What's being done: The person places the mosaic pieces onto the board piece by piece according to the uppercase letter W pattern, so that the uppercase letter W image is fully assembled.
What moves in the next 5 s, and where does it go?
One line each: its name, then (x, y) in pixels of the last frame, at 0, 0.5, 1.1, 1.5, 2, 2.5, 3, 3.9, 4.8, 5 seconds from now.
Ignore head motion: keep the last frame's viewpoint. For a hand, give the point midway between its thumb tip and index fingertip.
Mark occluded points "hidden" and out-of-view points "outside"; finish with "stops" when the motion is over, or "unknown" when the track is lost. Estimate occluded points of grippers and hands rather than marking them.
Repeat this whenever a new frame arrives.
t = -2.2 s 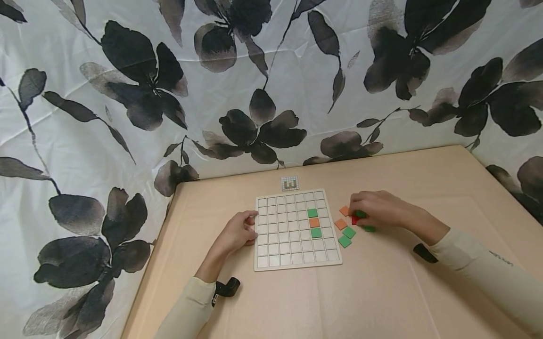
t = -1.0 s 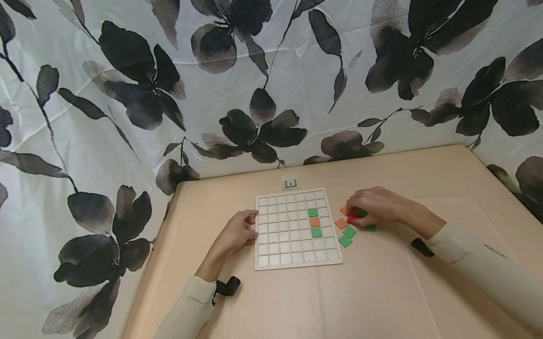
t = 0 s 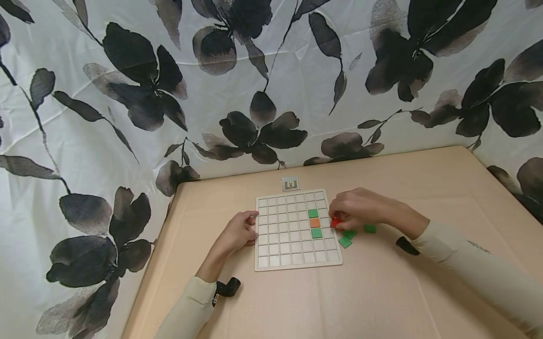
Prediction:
red quarter-circle tile: (335, 222) (326, 228) (320, 236) (319, 242) stops
right hand: (335, 225) (325, 230) (319, 237) (317, 243) (314, 244) (322, 236) (337, 232) (352, 236) stops

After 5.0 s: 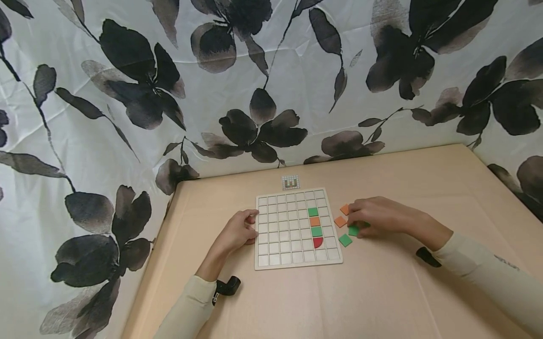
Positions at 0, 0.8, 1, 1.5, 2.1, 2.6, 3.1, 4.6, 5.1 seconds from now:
green square tile: (353, 231) (352, 229) (351, 228) (346, 227) (334, 224) (325, 224) (318, 228) (307, 243) (307, 244)
right hand: (356, 235) (353, 231) (352, 230) (346, 230) (333, 226) (323, 228) (318, 231) (307, 245) (308, 246)

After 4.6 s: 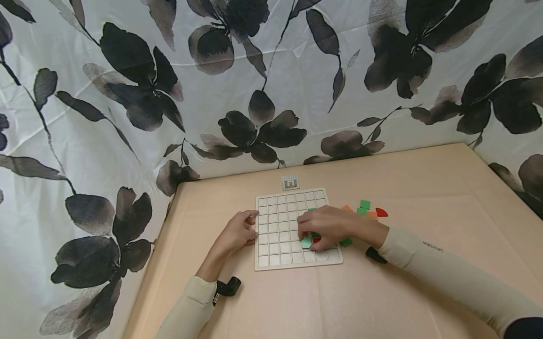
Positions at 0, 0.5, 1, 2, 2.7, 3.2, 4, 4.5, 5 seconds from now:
right hand: (307, 245) (308, 245) (322, 233) (340, 223) (342, 224) (343, 225) (344, 223) (342, 223) (339, 223)

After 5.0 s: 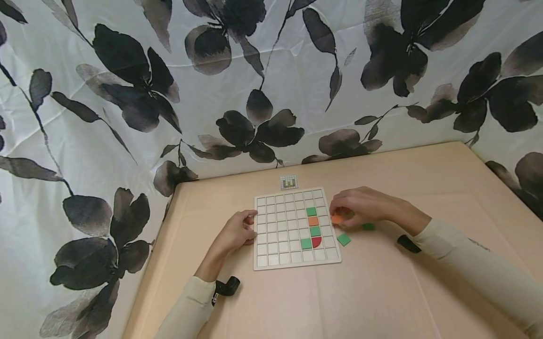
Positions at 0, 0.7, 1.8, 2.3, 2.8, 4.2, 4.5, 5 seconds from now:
orange square tile: (337, 219) (327, 220) (307, 230) (302, 234) (297, 238) (294, 244) stops
right hand: (337, 222) (327, 222) (307, 233) (301, 236) (296, 240) (295, 246) (296, 246) (302, 238)

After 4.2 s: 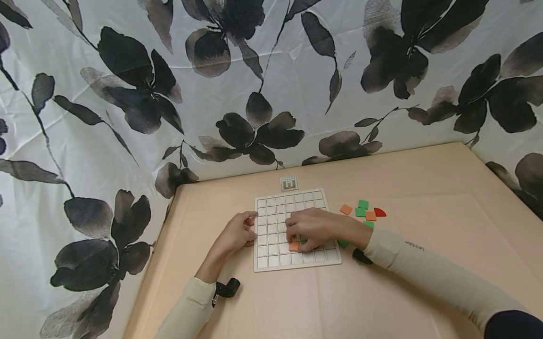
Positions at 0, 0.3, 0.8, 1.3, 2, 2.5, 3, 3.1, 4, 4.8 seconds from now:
right hand: (295, 247) (295, 248) (301, 240) (316, 228) (338, 215) (348, 211) (357, 210) (360, 210) stops

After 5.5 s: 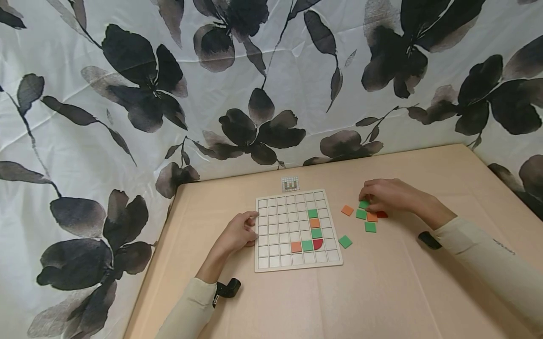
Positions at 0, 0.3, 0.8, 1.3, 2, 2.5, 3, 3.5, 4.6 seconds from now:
green square tile: (363, 204) (364, 205) (358, 203) (344, 205) (328, 215) (319, 218) (313, 217) (304, 222) (293, 237)
right hand: (365, 208) (365, 207) (359, 207) (344, 209) (327, 217) (318, 220) (311, 220) (303, 225) (292, 241)

